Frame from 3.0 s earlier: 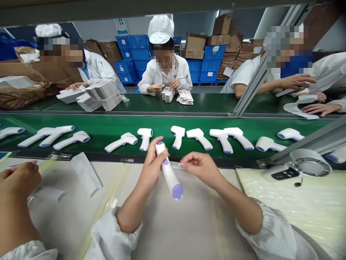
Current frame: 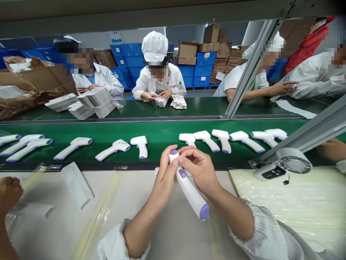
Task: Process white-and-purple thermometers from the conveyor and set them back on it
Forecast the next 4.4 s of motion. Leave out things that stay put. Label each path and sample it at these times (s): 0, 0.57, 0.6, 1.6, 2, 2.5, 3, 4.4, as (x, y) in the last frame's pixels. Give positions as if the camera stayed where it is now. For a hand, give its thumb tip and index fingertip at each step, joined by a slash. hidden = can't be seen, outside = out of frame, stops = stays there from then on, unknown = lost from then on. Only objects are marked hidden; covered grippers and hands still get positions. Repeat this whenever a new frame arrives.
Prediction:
white-and-purple thermometer: (188, 185) (174, 151) (174, 147) (249, 141) stops
white-and-purple thermometer: (114, 149) (114, 149) (114, 149) (169, 181) (187, 184) (189, 184) (170, 141) (208, 142)
white-and-purple thermometer: (73, 147) (73, 147) (73, 147) (73, 147) (73, 147) (73, 147) (73, 147) (186, 184)
left hand: (176, 157)/(175, 147) (159, 143)/(160, 130) (155, 143)/(158, 130) (168, 161)/(162, 147) (177, 159)/(172, 147) (174, 156)/(172, 148) (151, 137)/(151, 127) (176, 158)/(173, 146)
right hand: (177, 159)/(179, 160) (178, 154)/(174, 146) (179, 152)/(176, 143) (175, 161)/(177, 162) (178, 158)/(179, 160) (176, 157)/(180, 158) (175, 152)/(172, 143) (177, 156)/(179, 159)

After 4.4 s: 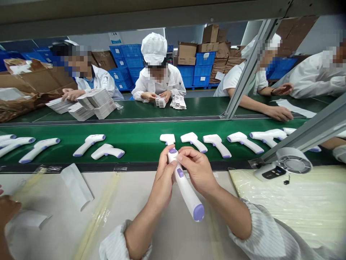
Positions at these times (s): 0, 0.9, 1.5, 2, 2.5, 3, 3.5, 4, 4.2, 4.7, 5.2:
white-and-purple thermometer: (185, 185) (164, 154) (227, 146) stops
white-and-purple thermometer: (89, 144) (89, 144) (89, 144) (120, 141) (130, 162) (180, 179) (188, 181) (190, 185) (168, 165) (162, 142) (189, 146)
white-and-purple thermometer: (39, 149) (39, 149) (39, 149) (39, 149) (39, 149) (39, 149) (39, 149) (39, 149) (39, 149) (120, 142) (132, 149)
left hand: (176, 158)/(173, 146) (157, 146)/(152, 138) (133, 142)/(133, 135) (129, 127)/(128, 125) (138, 141)/(128, 129) (179, 163)/(173, 148) (177, 162)/(174, 148) (176, 158)/(176, 150) (161, 149)/(160, 143) (130, 133)/(128, 132) (130, 137)/(122, 125)
right hand: (177, 157)/(178, 159) (173, 160)/(166, 150) (171, 177)/(169, 178) (170, 174)/(170, 177) (171, 179)/(169, 183) (176, 159)/(180, 162) (177, 159)/(181, 162) (179, 153)/(180, 156) (177, 155)/(175, 150) (171, 151)/(165, 146) (172, 185)/(170, 190)

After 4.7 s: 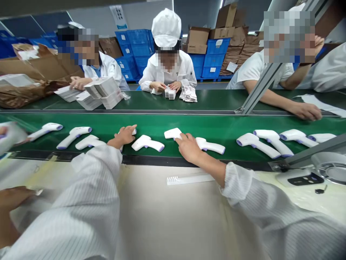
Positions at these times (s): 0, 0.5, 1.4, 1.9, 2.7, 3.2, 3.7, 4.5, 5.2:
white-and-purple thermometer: (177, 136) (215, 143) stops
white-and-purple thermometer: (129, 134) (142, 142) (220, 190) (202, 199) (278, 146) stops
white-and-purple thermometer: (73, 136) (73, 136) (73, 136) (73, 136) (118, 136) (162, 166) (163, 172) hidden (209, 209)
left hand: (139, 124)/(136, 123) (141, 128)/(132, 115) (196, 158)/(190, 144) (195, 161)/(194, 145) (131, 125)/(125, 124) (157, 146)/(149, 128) (162, 152)/(153, 136) (191, 163)/(184, 146) (175, 154)/(174, 141)
right hand: (182, 146)/(175, 140) (184, 182)/(183, 187) (198, 154)/(199, 160) (198, 156)/(200, 152) (178, 168)/(175, 168) (184, 182)/(184, 185) (185, 187)/(182, 189) (192, 159)/(193, 161) (196, 153)/(193, 154)

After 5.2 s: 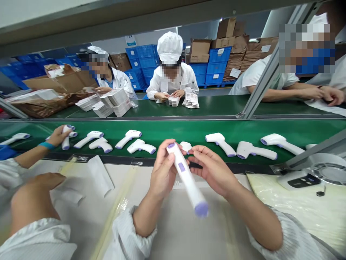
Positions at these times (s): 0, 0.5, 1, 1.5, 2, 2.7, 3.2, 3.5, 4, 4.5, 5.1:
white-and-purple thermometer: (187, 178) (171, 141) (251, 147) stops
white-and-purple thermometer: (128, 138) (138, 136) (147, 148) (200, 183) (202, 184) (161, 140) (238, 145) stops
white-and-purple thermometer: (89, 139) (89, 139) (89, 139) (89, 139) (89, 139) (89, 139) (118, 136) (147, 161) (184, 182) (199, 184) (167, 150)
left hand: (174, 153)/(174, 142) (147, 133)/(145, 130) (149, 137)/(141, 125) (191, 164)/(184, 149) (187, 158)/(184, 149) (140, 135)/(138, 124) (131, 130)/(127, 120) (151, 147)/(147, 138) (185, 163)/(178, 149) (186, 160)/(183, 149) (155, 136)/(155, 127)
right hand: (192, 152)/(191, 154) (176, 152)/(170, 146) (184, 186)/(183, 190) (187, 158)/(190, 162) (188, 157)/(190, 160) (168, 149)/(162, 141) (185, 173)/(185, 176) (182, 183)/(180, 184) (187, 159)/(188, 160) (186, 160)/(188, 162) (174, 160)/(169, 147)

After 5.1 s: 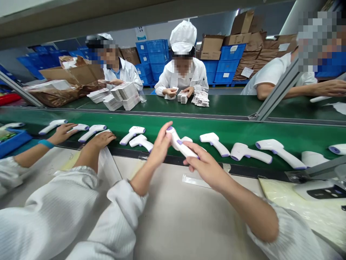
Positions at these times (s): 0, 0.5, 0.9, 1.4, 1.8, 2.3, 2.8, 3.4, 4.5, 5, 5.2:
white-and-purple thermometer: (182, 146) (201, 142) stops
white-and-purple thermometer: (132, 134) (140, 131) (155, 142) (213, 185) (218, 184) (178, 146) (211, 134) stops
white-and-purple thermometer: (92, 132) (92, 132) (92, 132) (92, 132) (92, 132) (92, 132) (129, 130) (167, 164) (216, 184) (164, 131) (157, 123)
left hand: (166, 131)/(167, 122) (148, 126)/(147, 122) (152, 130)/(148, 110) (201, 164)/(191, 148) (195, 156)/(191, 147) (160, 129)/(164, 121) (142, 125)/(135, 123) (168, 150)/(160, 139) (195, 155)/(193, 146) unknown
right hand: (185, 157)/(180, 143) (183, 158)/(180, 157) (189, 180)/(187, 181) (197, 158)/(198, 162) (197, 157)/(199, 160) (184, 152)/(180, 142) (174, 148)/(171, 144) (186, 173)/(187, 174) (201, 156)/(204, 159) (226, 180)/(223, 177) (232, 189)/(225, 180)

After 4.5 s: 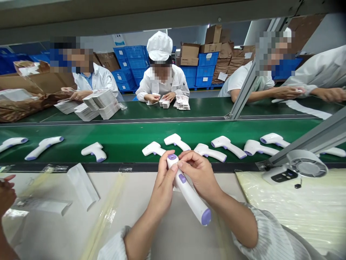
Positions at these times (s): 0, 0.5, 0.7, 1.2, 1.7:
white-and-purple thermometer: (188, 189) (143, 140) (136, 132) (144, 152) (144, 152)
white sticker backing strip: (189, 189) (189, 189) (189, 189) (193, 189) (204, 195)
right hand: (177, 163)/(181, 165) (205, 181)/(203, 179) (213, 189)/(207, 180) (214, 192)/(211, 191) (210, 196)/(207, 184)

